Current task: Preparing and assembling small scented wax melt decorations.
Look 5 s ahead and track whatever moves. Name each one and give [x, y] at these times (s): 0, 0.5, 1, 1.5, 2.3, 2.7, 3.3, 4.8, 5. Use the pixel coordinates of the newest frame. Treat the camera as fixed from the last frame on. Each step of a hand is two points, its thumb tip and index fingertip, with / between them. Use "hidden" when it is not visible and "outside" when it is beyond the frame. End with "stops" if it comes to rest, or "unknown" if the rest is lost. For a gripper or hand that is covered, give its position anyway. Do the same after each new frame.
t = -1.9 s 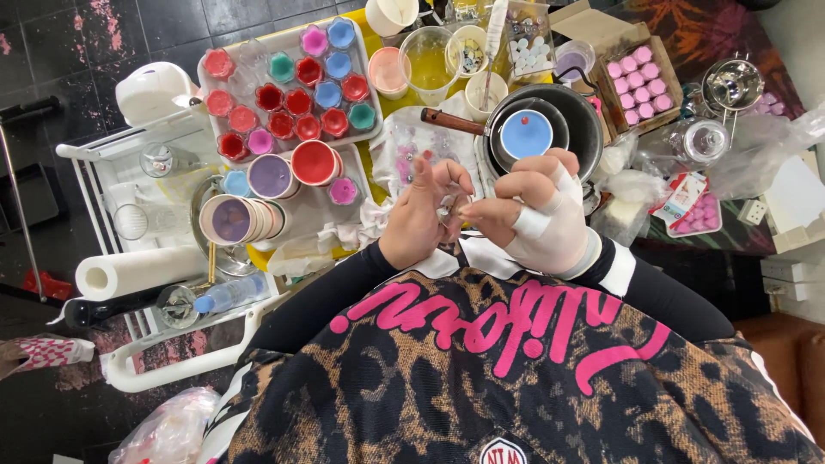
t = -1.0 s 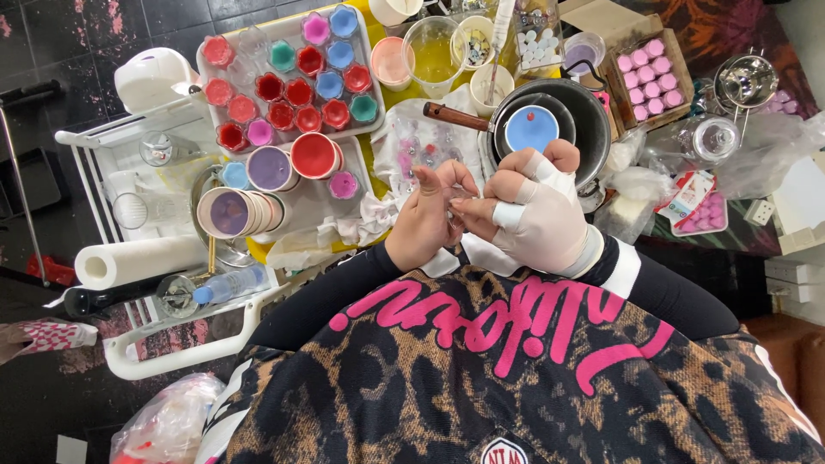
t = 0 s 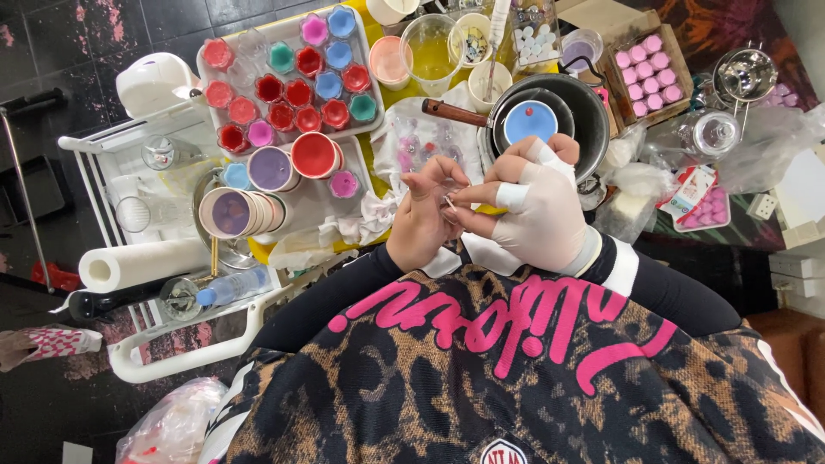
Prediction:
small clear plastic candle cup: [447, 204] [442, 197] [442, 196] [441, 195] [438, 199] [438, 209] [490, 178] [481, 205] [466, 201]
left hand: [403, 173]/[459, 181] [401, 186]/[453, 174] [400, 183]/[452, 176] [397, 179]/[448, 178] [387, 170]/[445, 177] [397, 170]/[455, 182] [400, 143]/[415, 153] [402, 116]/[401, 112] [398, 126]/[389, 128]
right hand: [456, 216]/[459, 197] [459, 213]/[457, 197] [456, 209]/[453, 195] [451, 209]/[450, 193] [447, 221]/[461, 198] [445, 234]/[421, 189] [486, 197]/[489, 155] [478, 224]/[478, 189] [459, 214]/[454, 186]

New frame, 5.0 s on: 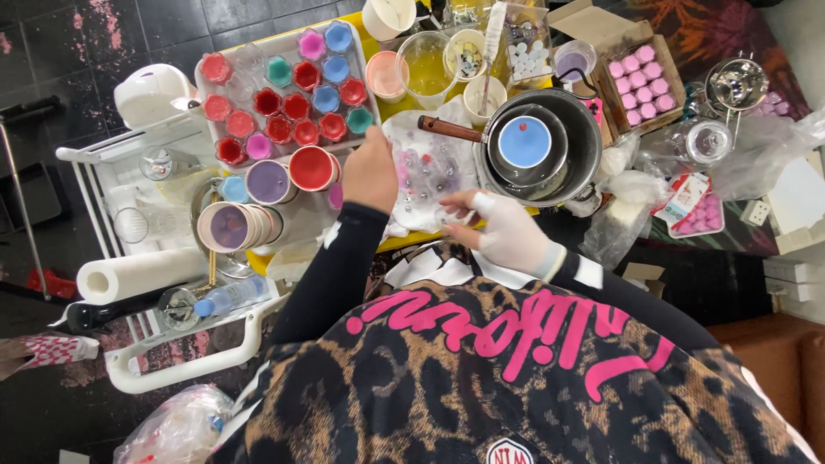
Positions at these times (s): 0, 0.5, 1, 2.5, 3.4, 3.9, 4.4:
small clear plastic candle cup: hidden hidden hidden [411, 235] [417, 252] stops
left hand: [387, 143]/[378, 146] [380, 216]/[372, 218] [390, 222]/[382, 225] [392, 205]/[417, 231] [405, 228]/[426, 250] stops
right hand: [448, 232]/[443, 204] [415, 151]/[413, 128] [419, 147]/[425, 123] [473, 148]/[480, 131] [499, 60]/[493, 47] [501, 64]/[496, 57] [496, 62]/[495, 57]

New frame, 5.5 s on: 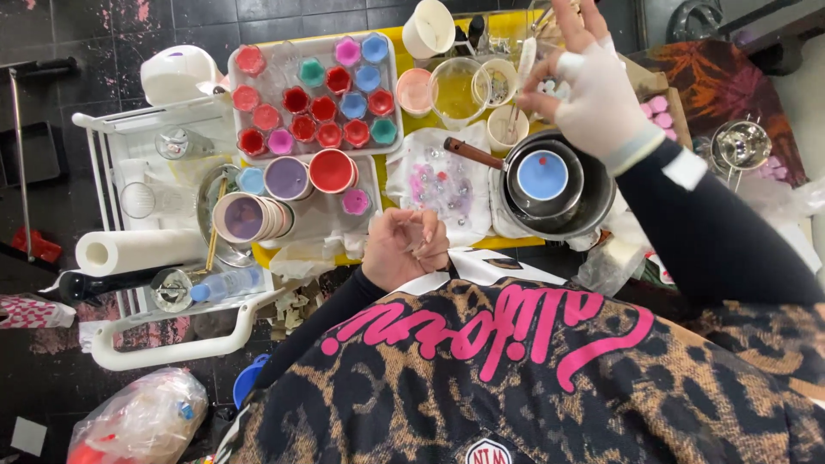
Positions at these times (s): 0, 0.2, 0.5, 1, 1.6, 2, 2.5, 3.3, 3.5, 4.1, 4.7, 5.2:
small clear plastic candle cup: [411, 237] [410, 228] [419, 231] [432, 246] [422, 241] [418, 241] [416, 243] [428, 247] [428, 246] [397, 239] [410, 233] [428, 230]
short wick with metal tab: hidden hidden [474, 213] [452, 224] [439, 215] [428, 217] [429, 219] [442, 214] hidden hidden hidden hidden
left hand: [410, 209]/[419, 238] [410, 200]/[420, 229] [425, 205]/[431, 222] [445, 209]/[447, 232] [427, 206]/[433, 219] [424, 207]/[427, 223] [423, 210]/[427, 225] [441, 215]/[449, 226] [437, 209]/[442, 224] [394, 208]/[402, 220] [413, 193]/[418, 212] [435, 199]/[439, 209]
right hand: [521, 104]/[536, 94] [513, 160]/[522, 148] [480, 220]/[486, 216] [462, 231]/[466, 227] [448, 229]/[452, 226] [489, 211]/[487, 214] [488, 213]/[489, 206] [455, 225]/[448, 216] [489, 201]/[478, 186] [487, 65]/[484, 60] [455, 157]/[459, 132] [452, 211]/[446, 199]

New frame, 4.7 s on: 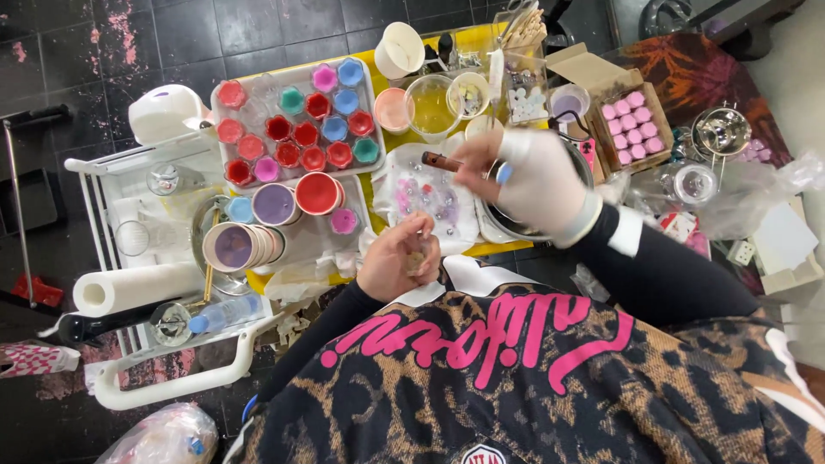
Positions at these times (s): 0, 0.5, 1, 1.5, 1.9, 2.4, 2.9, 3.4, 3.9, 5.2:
small clear plastic candle cup: [416, 256] [434, 252] [433, 254] [436, 256] [438, 260] [438, 259] [420, 230] [425, 230] [430, 249] [434, 247]
short wick with metal tab: hidden hidden [446, 225] [449, 228] [455, 227] [454, 226] [440, 253] [423, 244] [425, 251] hidden
left hand: [416, 217]/[422, 235] [438, 221]/[442, 231] [437, 224]/[441, 236] [442, 229]/[447, 237] [445, 229]/[448, 237] [446, 227]/[451, 236] [403, 200]/[433, 210] [401, 205]/[436, 209] [396, 200]/[444, 231] [401, 200]/[453, 230]
right hand: [456, 182]/[458, 158] [457, 234]/[450, 224] [455, 235]/[461, 218] [460, 230]/[469, 214] [469, 236]/[466, 216] [469, 232]/[467, 217] [454, 261]/[456, 250] [436, 257]/[432, 252] [442, 256]/[439, 245] [447, 258]/[445, 247]

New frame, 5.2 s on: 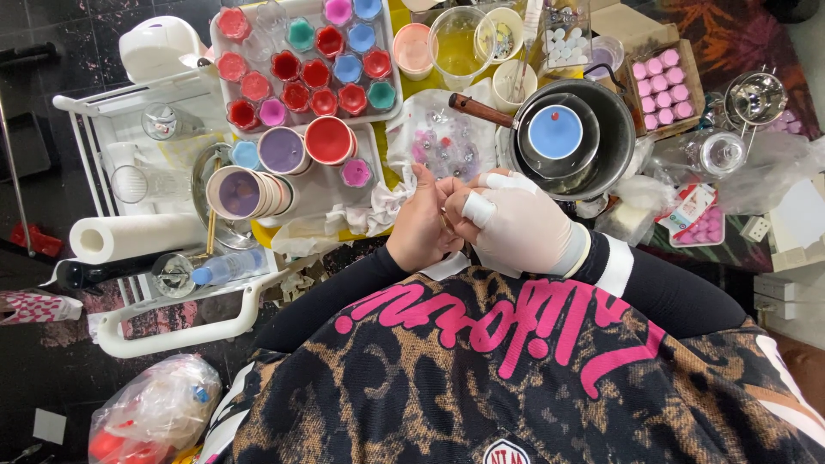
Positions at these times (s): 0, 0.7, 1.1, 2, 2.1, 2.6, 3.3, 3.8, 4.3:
small clear plastic candle cup: [446, 215] [442, 209] [441, 206] [439, 206] [439, 206] [438, 205] [431, 195] [422, 200] [377, 204]
left hand: [413, 163]/[467, 198] [403, 162]/[456, 195] [396, 162]/[454, 186] [391, 165]/[456, 185] [390, 166]/[455, 184] [392, 165]/[452, 186] [401, 165]/[446, 171] [395, 173]/[433, 177] [346, 168]/[379, 182]
right hand: [461, 228]/[461, 216] [466, 211]/[474, 197] [455, 211]/[450, 193] [451, 215]/[450, 198] [450, 217]/[448, 198] [447, 216]/[450, 206] [447, 209]/[458, 208] [451, 221]/[457, 221] [460, 213]/[464, 209]

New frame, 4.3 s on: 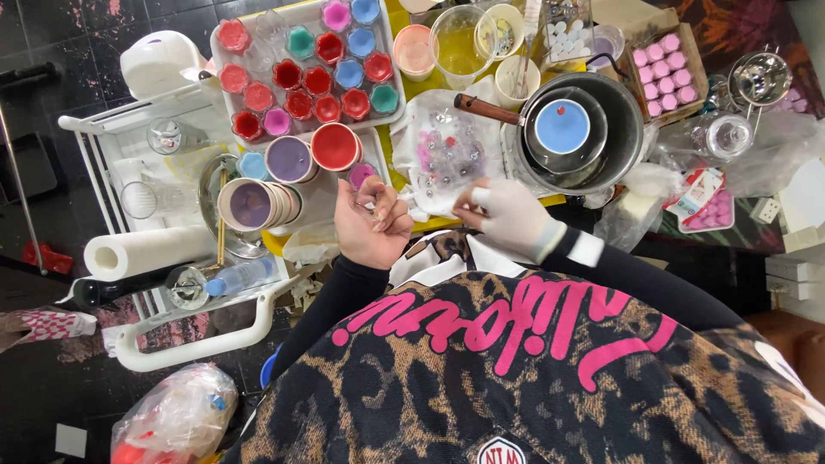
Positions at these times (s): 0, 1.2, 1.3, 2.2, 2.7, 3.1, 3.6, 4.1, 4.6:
small clear plastic candle cup: [374, 210] [435, 229] [437, 230] [448, 237] [446, 237] [447, 236] [453, 237] stops
left hand: [342, 176]/[374, 189] [438, 189]/[457, 201] [439, 189]/[457, 208] [434, 208]/[452, 221] [435, 204]/[453, 219] [430, 201]/[456, 209] [438, 215]/[456, 217] stops

